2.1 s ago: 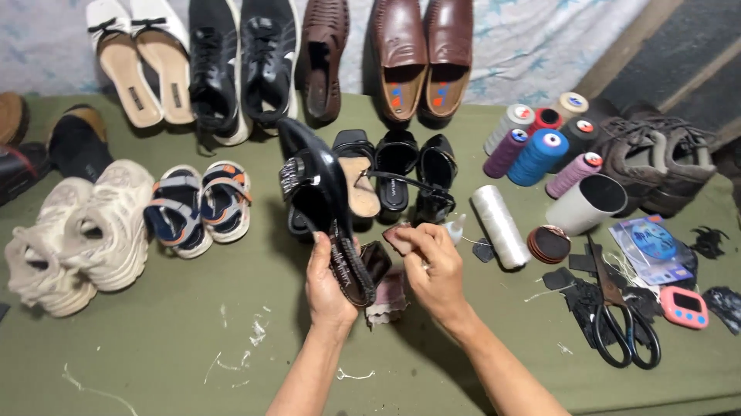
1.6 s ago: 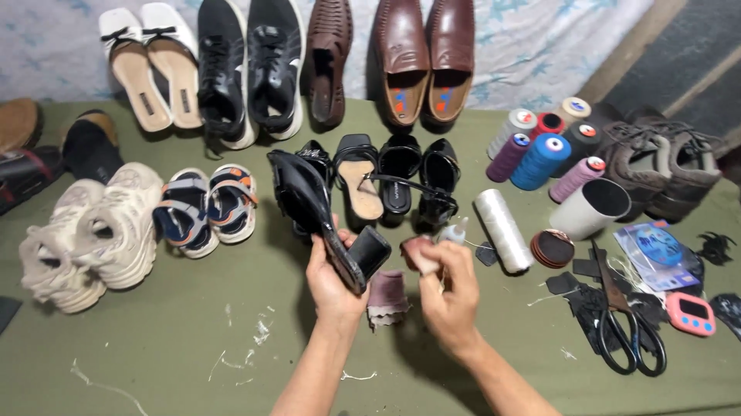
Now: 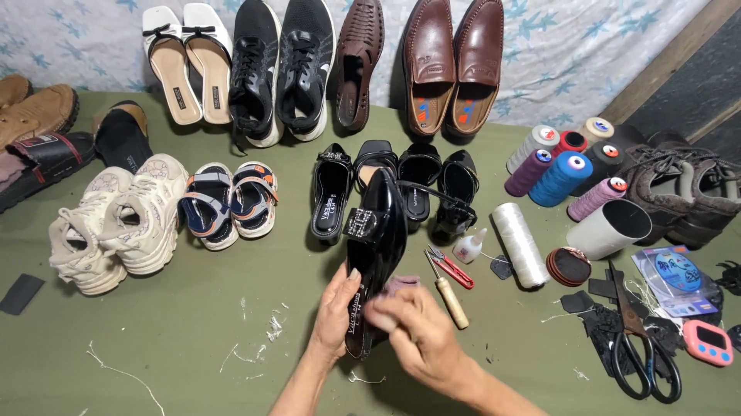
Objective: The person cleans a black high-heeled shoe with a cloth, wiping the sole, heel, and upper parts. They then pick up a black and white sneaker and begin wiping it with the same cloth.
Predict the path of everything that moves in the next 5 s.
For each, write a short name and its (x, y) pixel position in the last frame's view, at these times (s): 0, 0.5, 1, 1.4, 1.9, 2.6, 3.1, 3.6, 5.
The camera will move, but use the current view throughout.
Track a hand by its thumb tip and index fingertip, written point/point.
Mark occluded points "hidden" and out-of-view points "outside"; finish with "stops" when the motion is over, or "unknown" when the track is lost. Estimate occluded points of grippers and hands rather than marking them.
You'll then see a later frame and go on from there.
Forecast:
black patent high-heeled mule with buckle: (374, 257) (386, 262) (396, 259) (395, 257) (385, 257) (394, 245) (381, 252) (385, 235) (358, 235)
small stained polishing sponge: (381, 313) (412, 293) (458, 228) (451, 217) (395, 248) (404, 253) (410, 256) (386, 245) (365, 271)
left hand: (359, 274)/(365, 250) (361, 283)/(353, 249) (387, 298)/(359, 261) (385, 290)/(361, 260) (383, 290)/(365, 261) (364, 289)/(361, 264) (382, 276)/(361, 263) (374, 280)/(361, 254) (351, 241)/(339, 227)
right hand: (395, 309)/(379, 301) (419, 292)/(408, 286) (464, 237)/(448, 225) (458, 227)/(444, 213) (411, 265)/(387, 260) (384, 302)/(366, 299) (433, 272)/(416, 251) (405, 247)/(392, 239) (389, 287)/(369, 272)

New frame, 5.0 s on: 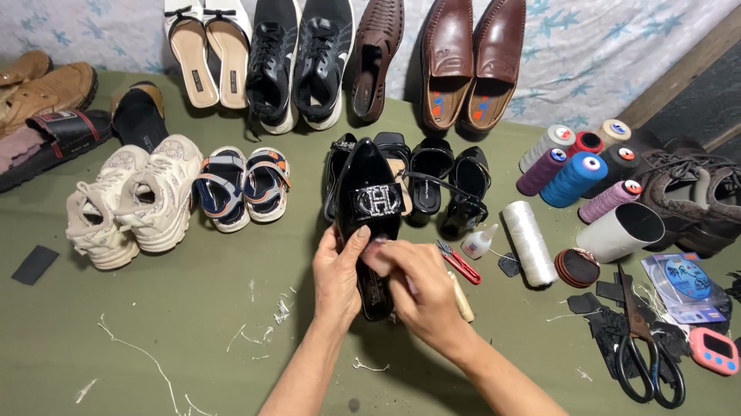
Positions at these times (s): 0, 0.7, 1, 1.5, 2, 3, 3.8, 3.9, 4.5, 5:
black patent high-heeled mule with buckle: (370, 222) (355, 215) (337, 211) (332, 215) (342, 225) (401, 234) (391, 219) (394, 230) (394, 243) (398, 259)
small stained polishing sponge: (377, 257) (387, 274) (405, 312) (410, 289) (405, 285) (430, 262) (402, 278) (408, 292) (449, 238) (454, 224)
left hand: (364, 228)/(351, 214) (347, 218)/(347, 213) (329, 206)/(336, 202) (340, 211)/(341, 210) (350, 223)/(356, 204) (385, 227)/(419, 232) (366, 228)/(417, 232) (366, 234)/(418, 241) (367, 249)/(414, 253) (365, 264)/(404, 266)
right hand: (401, 274)/(382, 258) (410, 283)/(392, 265) (425, 316)/(408, 305) (424, 293)/(411, 286) (423, 297)/(411, 288) (438, 278)/(441, 255) (418, 289)/(403, 270) (422, 300)/(405, 283) (462, 253)/(445, 241) (454, 238)/(452, 224)

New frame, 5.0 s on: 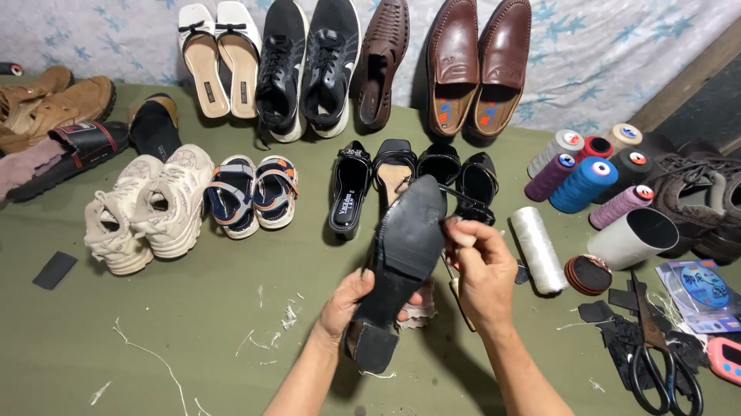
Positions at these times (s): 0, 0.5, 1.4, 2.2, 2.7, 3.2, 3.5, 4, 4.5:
black patent high-heeled mule with buckle: (399, 266) (319, 167) (312, 172) (310, 182) stops
small stained polishing sponge: (459, 231) (427, 261) (432, 259) (528, 251) (517, 234) (498, 233) (496, 243) (479, 245) (501, 219)
black and white sneaker: (331, 68) (331, 68) (331, 68) (331, 68) (331, 68) (331, 68) (331, 68) (327, 66) (307, 10)
left hand: (369, 271)/(409, 273) (324, 187)/(324, 178) (326, 185)/(320, 178) (397, 154)/(394, 145) (359, 130)/(354, 126) (301, 101)/(293, 97) (318, 103)/(297, 83) (300, 82)/(301, 81) (287, 55)/(269, 35)
right hand: (458, 245)/(456, 231) (442, 272)/(429, 253) (442, 269)/(431, 252) (531, 267)/(533, 243) (529, 247)/(523, 229) (507, 250)/(504, 223) (507, 264)/(501, 230) (481, 258)/(476, 238) (518, 237)/(513, 210)

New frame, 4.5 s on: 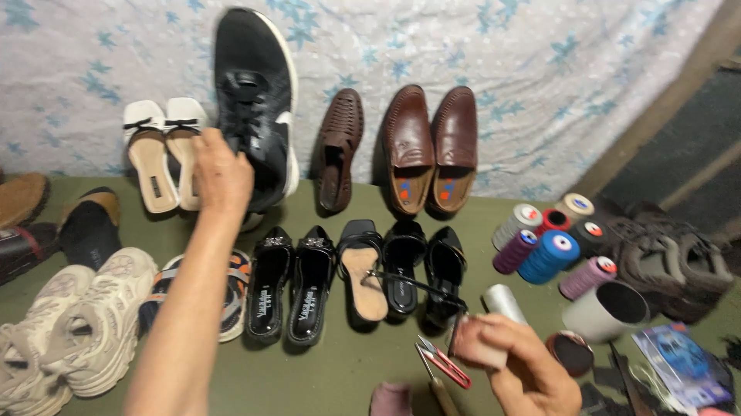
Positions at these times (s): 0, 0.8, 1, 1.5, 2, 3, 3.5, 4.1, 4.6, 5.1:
small stained polishing sponge: (478, 342) (582, 344) (576, 351) (591, 386) stops
pink cloth: (391, 401) (391, 401) (391, 401) (389, 401) (430, 405) outside outside outside stops
black and white sneaker: (257, 116) outside outside outside outside outside outside outside outside outside
left hand: (238, 156)/(218, 140) outside outside outside outside outside outside outside outside outside
right hand: (499, 363)/(489, 328) (589, 344)/(592, 325) (580, 354)/(589, 331) outside/(381, 403) outside/(426, 401) outside/(450, 386) outside outside outside outside/(466, 398)

